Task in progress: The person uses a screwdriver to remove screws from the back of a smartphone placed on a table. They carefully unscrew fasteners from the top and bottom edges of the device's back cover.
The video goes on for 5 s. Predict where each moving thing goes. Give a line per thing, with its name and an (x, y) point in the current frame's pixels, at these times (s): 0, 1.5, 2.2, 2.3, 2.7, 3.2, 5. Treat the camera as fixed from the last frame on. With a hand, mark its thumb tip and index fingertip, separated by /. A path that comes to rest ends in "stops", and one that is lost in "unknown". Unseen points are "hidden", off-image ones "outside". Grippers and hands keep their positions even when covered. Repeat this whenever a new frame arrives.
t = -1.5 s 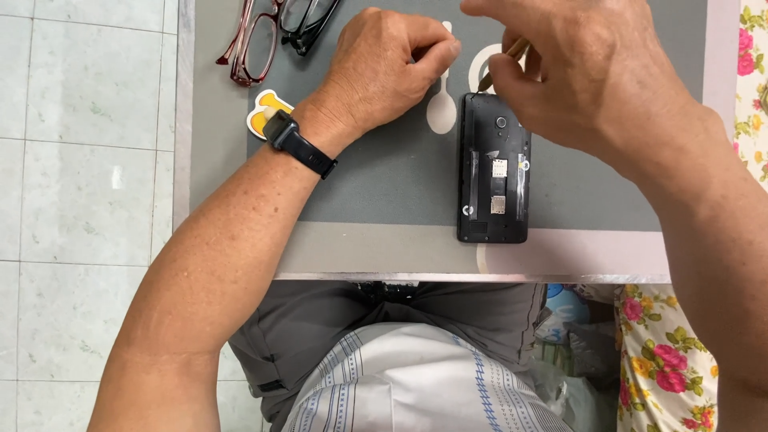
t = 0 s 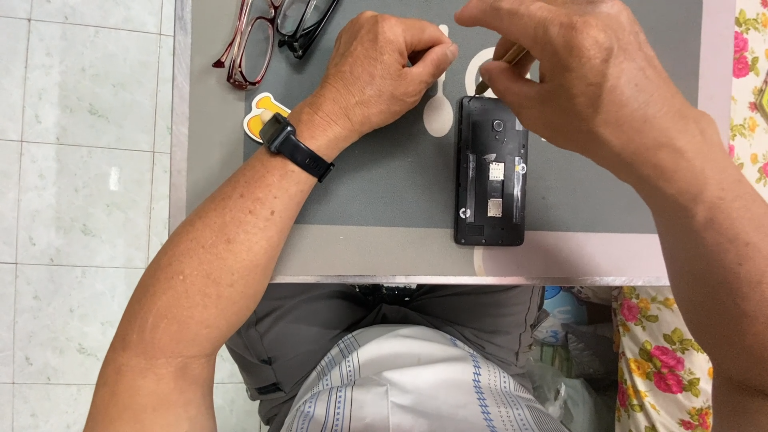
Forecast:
gold precision screwdriver: (509, 59) (522, 51) hidden hidden hidden (564, 25) (580, 229)
left hand: (446, 45)/(406, 72) (440, 44)/(405, 74) (437, 65)/(422, 96) (438, 52)/(426, 86) (437, 35)/(429, 67) (438, 46)/(437, 68) (422, 45)/(412, 76)
right hand: (509, 63)/(464, 26) (504, 63)/(478, 17) (587, 91)/(599, 109) (571, 100)/(583, 118) (565, 63)/(576, 88) (576, 12)/(594, 27) (577, 225)/(595, 190)

